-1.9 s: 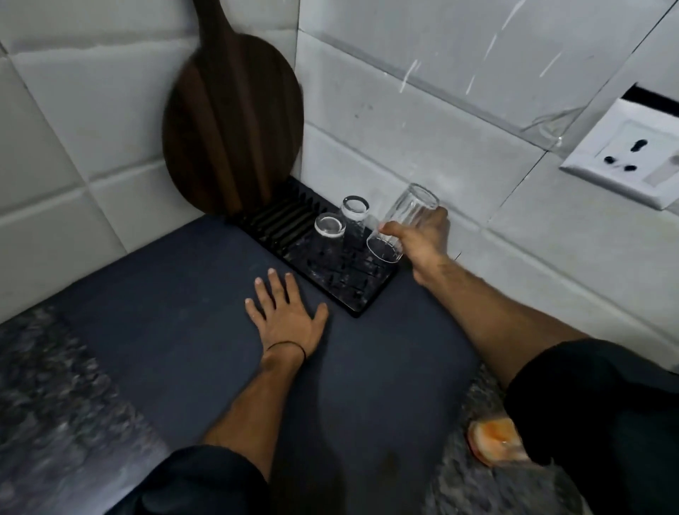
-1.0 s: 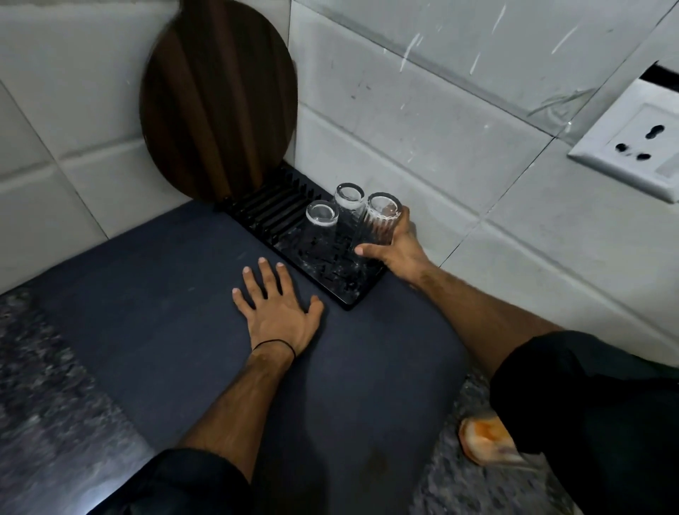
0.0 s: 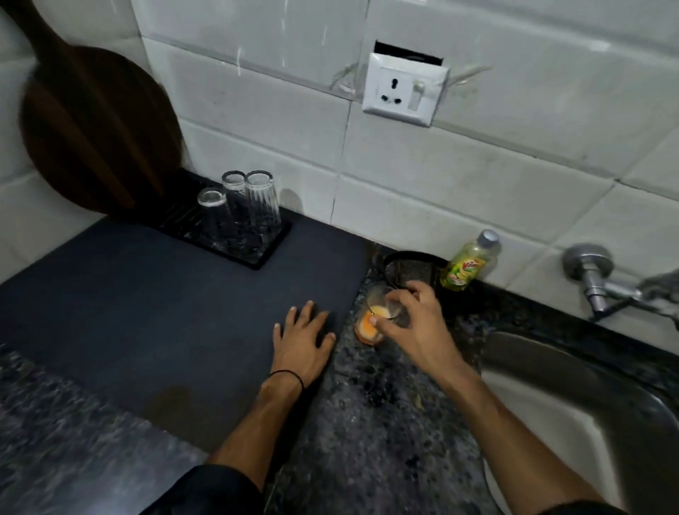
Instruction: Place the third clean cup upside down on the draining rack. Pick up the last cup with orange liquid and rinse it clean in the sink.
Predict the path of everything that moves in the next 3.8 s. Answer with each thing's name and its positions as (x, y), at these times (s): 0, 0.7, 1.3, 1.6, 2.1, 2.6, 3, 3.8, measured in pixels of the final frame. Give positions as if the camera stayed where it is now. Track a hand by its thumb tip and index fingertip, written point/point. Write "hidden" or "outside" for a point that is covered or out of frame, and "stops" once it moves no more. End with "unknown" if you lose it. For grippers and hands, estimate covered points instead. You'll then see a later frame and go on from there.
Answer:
smooth clear glass tumbler: (377, 315) (443, 340) outside outside (641, 382) (661, 376) (643, 379) (637, 376)
metal tap lever handle: (612, 309) (612, 309) (626, 311) (621, 305) (620, 313) stops
left hand: (329, 331)/(325, 309) (393, 328)/(395, 323) (656, 329)/(607, 321) (628, 294)/(610, 317) (622, 420)/(632, 387) outside/(670, 375) (669, 437)/(662, 408) outside/(654, 367)
right hand: (375, 323)/(385, 306) (439, 344)/(458, 345) outside outside outside outside outside (662, 375)/(663, 393)

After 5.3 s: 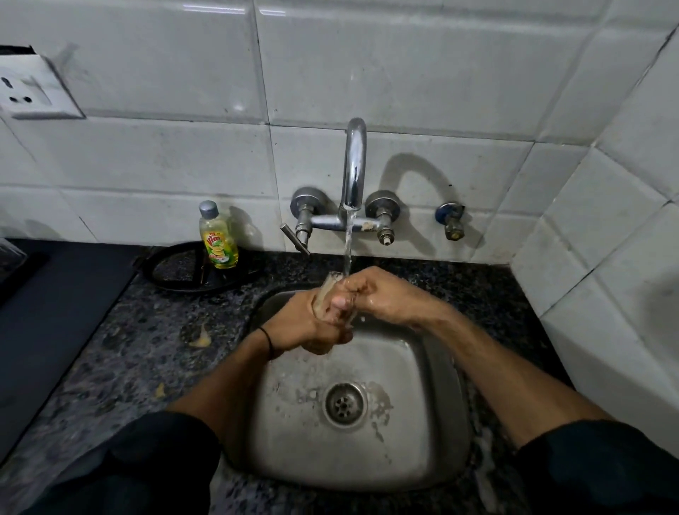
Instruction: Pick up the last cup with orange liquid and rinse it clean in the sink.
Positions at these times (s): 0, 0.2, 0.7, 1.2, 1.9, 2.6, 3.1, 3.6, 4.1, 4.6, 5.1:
smooth clear glass tumbler: (332, 299) (342, 309) (333, 319) (335, 314) (337, 325) (326, 322) (335, 331) (341, 324) (335, 325) (335, 325) (344, 342)
left hand: (348, 337)/(346, 311) (356, 327)/(344, 299) (354, 336)/(342, 311) (347, 358)/(344, 337) (351, 346)/(338, 314) (334, 356)/(328, 330) (337, 357)/(329, 323) (351, 322)/(346, 299) (338, 277)/(337, 288) (321, 286)/(359, 305) (333, 299)/(348, 300)
right hand: (334, 301)/(329, 311) (318, 291)/(324, 308) (315, 303)/(325, 323) (319, 318)/(341, 333) (320, 297)/(322, 315) (313, 326)/(310, 332) (322, 304)/(320, 323) (360, 310)/(348, 315) (350, 292)/(339, 308) (326, 297)/(342, 278) (345, 289)/(343, 297)

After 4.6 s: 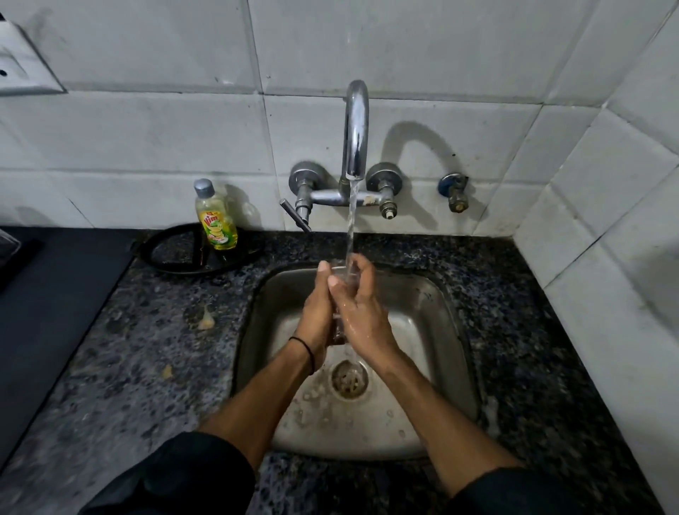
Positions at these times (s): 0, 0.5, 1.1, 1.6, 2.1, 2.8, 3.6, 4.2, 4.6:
smooth clear glass tumbler: (341, 301) (350, 317) (355, 331) (353, 324) (349, 325) (343, 305) (327, 295) (328, 291) (335, 298)
left hand: (325, 261)/(364, 279) (338, 274)/(353, 276) (349, 292)/(366, 298) (346, 284)/(355, 278) (368, 306)/(359, 288) (346, 273)/(331, 267) (320, 266)/(343, 279) (337, 271)/(352, 281) (336, 261)/(353, 281)
right hand: (330, 272)/(346, 254) (349, 265)/(348, 272) (350, 278)/(358, 283) (349, 267)/(342, 276) (347, 272)/(342, 279) (370, 304)/(335, 318) (324, 303)/(318, 287) (333, 286)/(339, 268) (353, 278)/(339, 289)

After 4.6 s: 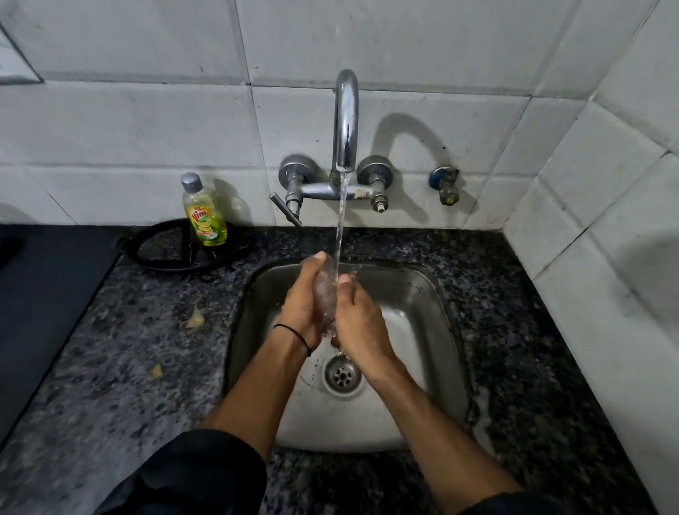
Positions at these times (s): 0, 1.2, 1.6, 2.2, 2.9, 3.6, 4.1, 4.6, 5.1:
smooth clear glass tumbler: (327, 292) (331, 301) (339, 292) (320, 294) (335, 303) (334, 307) (332, 307) (337, 319) (344, 320)
left hand: (328, 255)/(345, 275) (353, 320)/(351, 276) (338, 328)/(366, 283) (313, 262)/(340, 283) (332, 284)/(346, 292) (332, 289)/(344, 297) (333, 284)/(346, 294) (338, 295)/(352, 308) (335, 303)/(337, 311)
right hand: (345, 272)/(331, 283) (367, 282)/(343, 276) (364, 321)/(325, 323) (344, 293)/(322, 291) (340, 328)/(322, 311) (331, 329)/(323, 322) (342, 326)/(323, 314) (339, 343)/(324, 331) (331, 353)/(314, 330)

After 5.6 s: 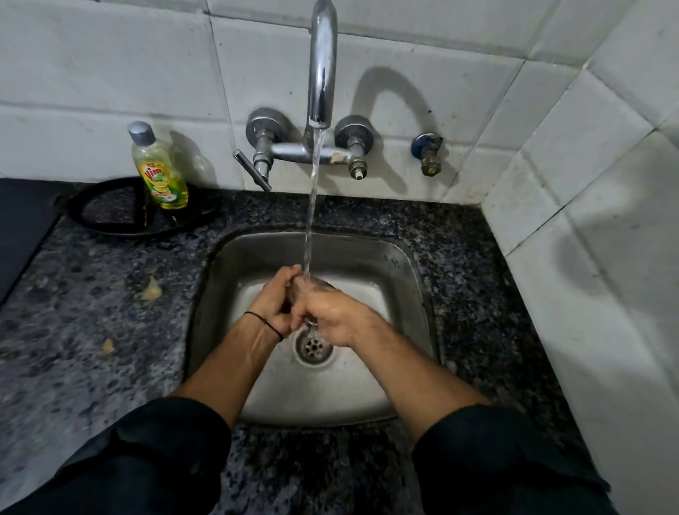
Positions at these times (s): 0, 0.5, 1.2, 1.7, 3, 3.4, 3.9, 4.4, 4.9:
smooth clear glass tumbler: (310, 292) (308, 281) (314, 280) (312, 271) (309, 263) (303, 255) (298, 259) (304, 254) (308, 280)
left hand: (302, 273)/(307, 281) (303, 260)/(309, 271) (312, 256)/(305, 250) (333, 280)/(318, 245) (277, 181)/(267, 185) (262, 181)/(252, 173) (291, 225)/(301, 248) (321, 280)/(307, 225) (328, 298)/(316, 244)
right hand: (292, 331)/(275, 300) (291, 320)/(274, 272) (329, 263)/(314, 271) (324, 264)/(306, 266) (303, 276)/(304, 284) (301, 266)/(306, 278) (293, 263)/(291, 274) (331, 261)/(327, 271) (307, 307)/(312, 272)

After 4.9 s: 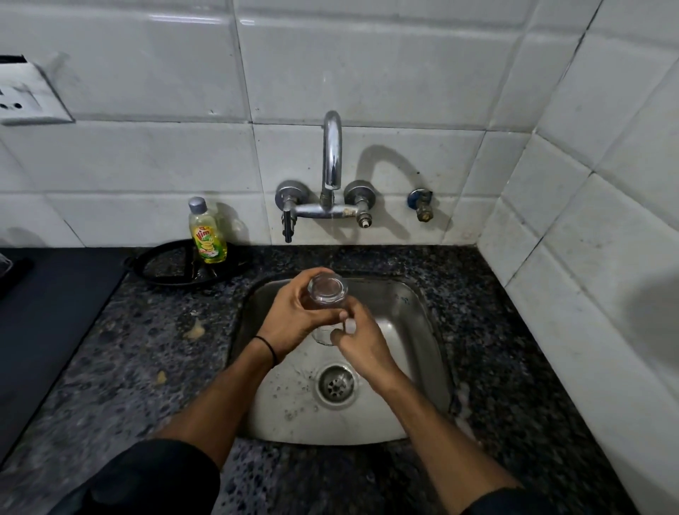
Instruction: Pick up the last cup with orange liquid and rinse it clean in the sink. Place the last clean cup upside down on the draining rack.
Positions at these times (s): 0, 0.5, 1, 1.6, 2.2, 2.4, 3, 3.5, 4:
smooth clear glass tumbler: (329, 306) (343, 312) (346, 308) (348, 293) (288, 322) (227, 311) outside outside outside
left hand: (346, 318)/(334, 275) (278, 253)/(339, 274) (340, 322)/(341, 276) (340, 310)/(340, 263) (274, 297)/(283, 279) (176, 296)/(194, 293) outside outside outside
right hand: (329, 330)/(332, 301) (327, 339)/(340, 309) (330, 339)/(341, 306) (327, 322)/(342, 288) (270, 340)/(294, 289) (214, 311)/(202, 316) outside outside outside

